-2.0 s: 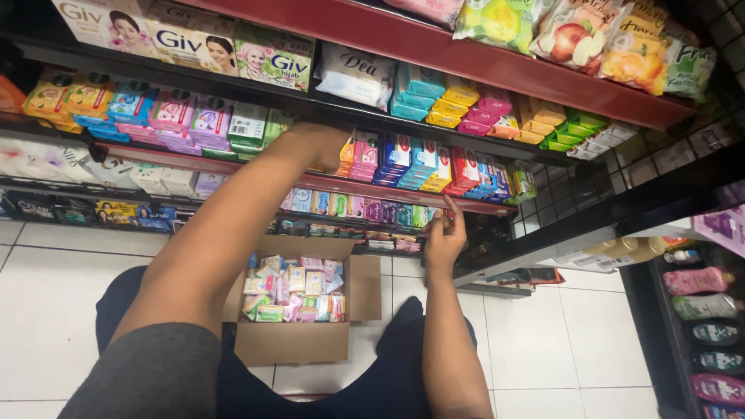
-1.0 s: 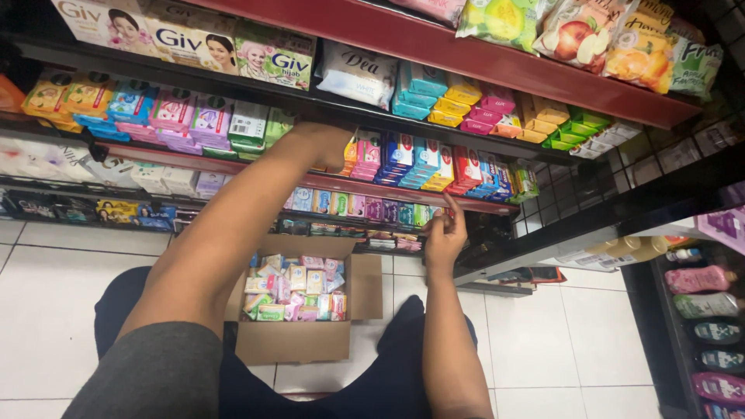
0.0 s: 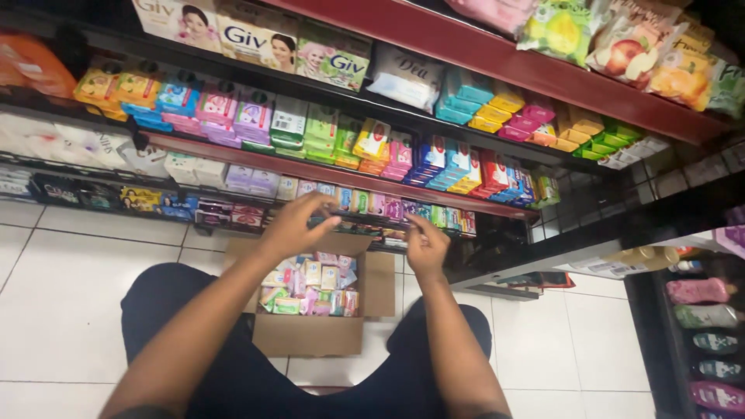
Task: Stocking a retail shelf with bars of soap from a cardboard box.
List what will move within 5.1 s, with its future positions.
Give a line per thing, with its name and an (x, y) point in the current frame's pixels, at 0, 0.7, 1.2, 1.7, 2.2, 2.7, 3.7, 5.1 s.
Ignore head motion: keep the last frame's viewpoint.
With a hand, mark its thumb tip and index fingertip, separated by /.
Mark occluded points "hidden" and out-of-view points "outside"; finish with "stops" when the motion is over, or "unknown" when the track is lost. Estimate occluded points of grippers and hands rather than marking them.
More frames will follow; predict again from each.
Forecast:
yellow and white soap bar: (372, 139) (366, 140) (363, 141) (324, 132) (341, 229) (353, 238) (456, 216) (484, 167)
left hand: (337, 223)/(334, 206) (326, 219)/(325, 203) (326, 220)/(325, 204) (326, 219)/(325, 204) (323, 206)/(335, 210) (350, 245)/(354, 233) (348, 217)/(358, 227) (342, 213)/(350, 222)
right hand: (413, 223)/(408, 213) (348, 164)/(372, 132) (348, 165)/(366, 126) (301, 150)/(334, 123) (325, 255)/(340, 208) (348, 255)/(386, 215) (449, 230)/(468, 218) (474, 204)/(479, 173)

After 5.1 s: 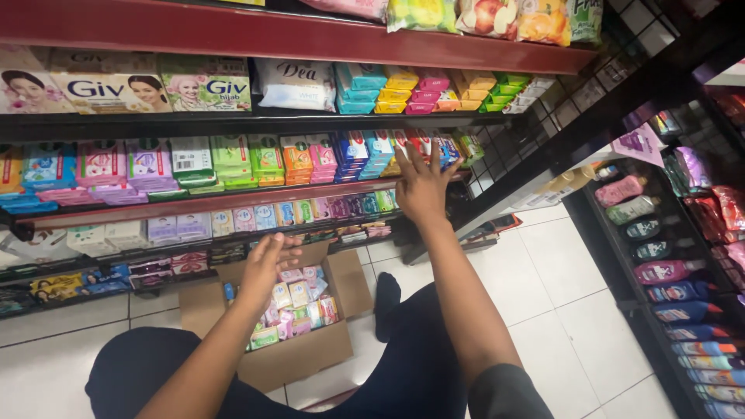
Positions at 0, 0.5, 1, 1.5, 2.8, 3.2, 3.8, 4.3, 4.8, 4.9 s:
light green soap bar: (264, 154) (264, 154) (264, 154) (264, 154) (264, 154) (264, 154) (274, 169) (276, 168) (244, 157) (229, 156)
left hand: (279, 235)/(291, 241) (279, 236)/(291, 242) (281, 237)/(292, 243) (281, 237)/(292, 243) (282, 239)/(293, 244) (286, 225)/(280, 221) (266, 198)/(268, 147) (257, 190)/(276, 139) (250, 180)/(231, 152) (238, 178)/(220, 157)
right hand: (403, 181)/(398, 151) (427, 176)/(432, 138) (425, 178)/(423, 143) (430, 184)/(434, 144) (411, 191)/(402, 150) (392, 220)/(388, 199) stops

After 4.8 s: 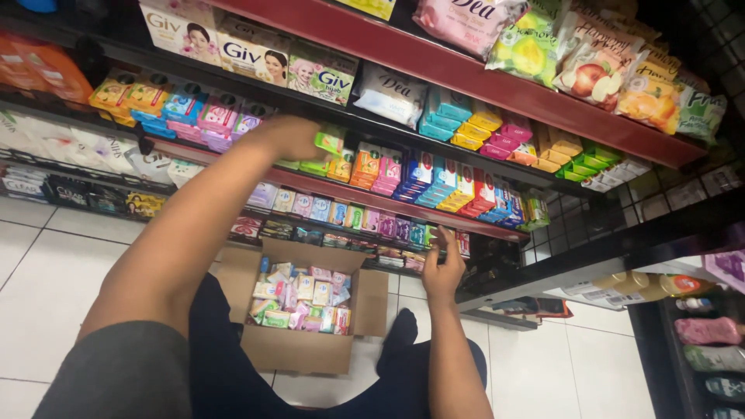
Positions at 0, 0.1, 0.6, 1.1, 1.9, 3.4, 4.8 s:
light green soap bar: (329, 141) (318, 135) (321, 139) (305, 128) (305, 128) (305, 128) (312, 137)
left hand: (326, 162)/(321, 134) (317, 156)/(311, 135) (323, 164)/(318, 131) (412, 378)/(407, 346) (382, 400)/(375, 398) (340, 280)/(346, 256) (298, 169)/(287, 137)
right hand: (437, 245)/(441, 227) (437, 246)/(442, 227) (440, 246)/(444, 228) (438, 247)/(438, 232) (418, 249)/(414, 232) (389, 250)/(378, 243) (314, 152)/(336, 139)

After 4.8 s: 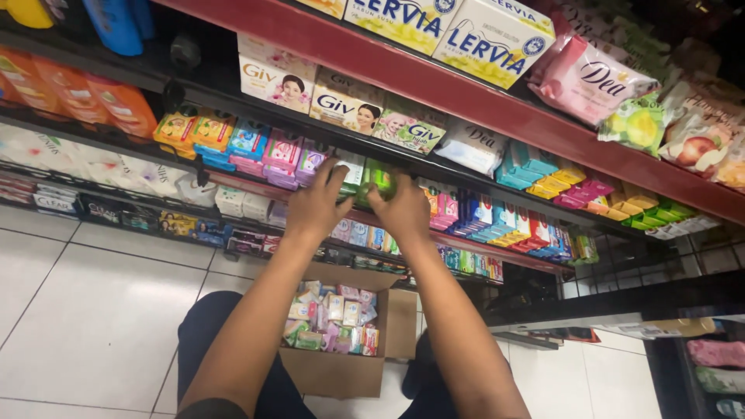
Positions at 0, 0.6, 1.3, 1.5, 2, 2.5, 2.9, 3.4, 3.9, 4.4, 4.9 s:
light green soap bar: (380, 178) (377, 179) (377, 178) (376, 178) (371, 179) (373, 180) (369, 177) (359, 177) (355, 182) stops
orange-yellow soap bar: (213, 130) (213, 130) (213, 130) (213, 130) (213, 130) (213, 130) (213, 130) (213, 130) (213, 130) (222, 142) (184, 140)
left hand: (351, 202)/(342, 170) (352, 185)/(330, 155) (354, 192)/(339, 164) (353, 195)/(339, 163) (310, 189)/(302, 153) (288, 195)/(286, 170) (247, 137)/(229, 131) (228, 182)/(228, 177) (174, 193)/(172, 186) (163, 186)/(161, 181) (164, 184)/(164, 182)
right hand: (371, 187)/(391, 172) (369, 188)/(392, 171) (369, 188)/(391, 172) (369, 189)/(391, 171) (363, 190)/(380, 165) (363, 190)/(380, 162) (361, 190)/(379, 168) (353, 180)/(382, 170) (202, 175)/(207, 134) (215, 166)/(220, 113) (179, 167)/(172, 111)

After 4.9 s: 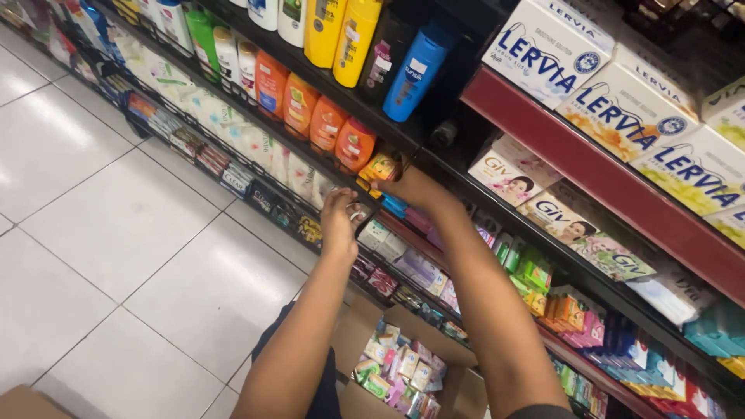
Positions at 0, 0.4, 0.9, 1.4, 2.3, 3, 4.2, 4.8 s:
blue soap bar: hidden hidden (420, 192) (406, 183) (402, 183) (395, 187) (407, 187) (411, 188)
left hand: (348, 193)/(347, 191) (348, 193)/(348, 189) (353, 194)/(352, 192) (393, 213)/(377, 199) (402, 217)/(375, 197) (403, 216)/(378, 188) (396, 212)/(383, 189) (418, 212)/(392, 181)
right hand: (373, 186)/(386, 141) (373, 185)/(387, 146) (404, 218)/(430, 161) (397, 198)/(426, 164) (395, 205)/(418, 154) (392, 205)/(413, 152) (406, 213)/(430, 160) (433, 237)/(445, 208)

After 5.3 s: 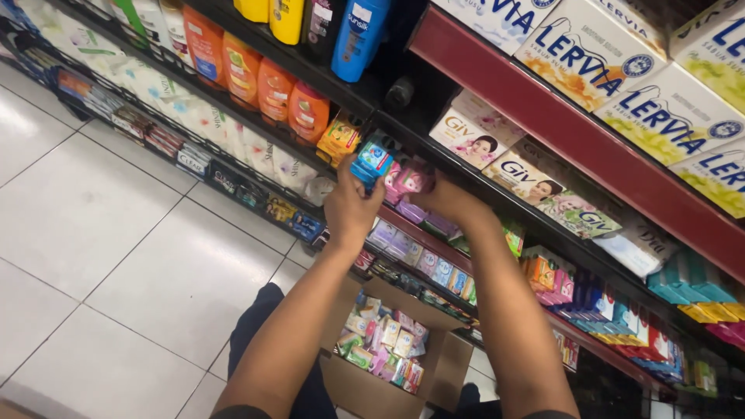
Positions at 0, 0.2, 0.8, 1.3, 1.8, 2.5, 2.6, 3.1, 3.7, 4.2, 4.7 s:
purple soap bar: hidden hidden hidden (444, 205) (434, 193) (426, 190) stops
left hand: (382, 181)/(353, 154) (383, 182)/(353, 156) (381, 183)/(361, 157) (390, 190)/(382, 167) (390, 191)/(384, 170) (393, 189)/(389, 170) (392, 189)/(389, 170) (393, 190)/(392, 175) (393, 193)/(392, 178) (414, 223)/(424, 194) (414, 225)/(425, 191)
right hand: (409, 202)/(421, 154) (396, 197)/(414, 148) (407, 209)/(440, 170) (433, 234)/(456, 174) (426, 219)/(448, 173) (415, 217)/(437, 164) (416, 218)/(443, 162) (434, 235)/(459, 168) (434, 236)/(454, 163) (437, 229)/(457, 170) (446, 221)/(473, 195)

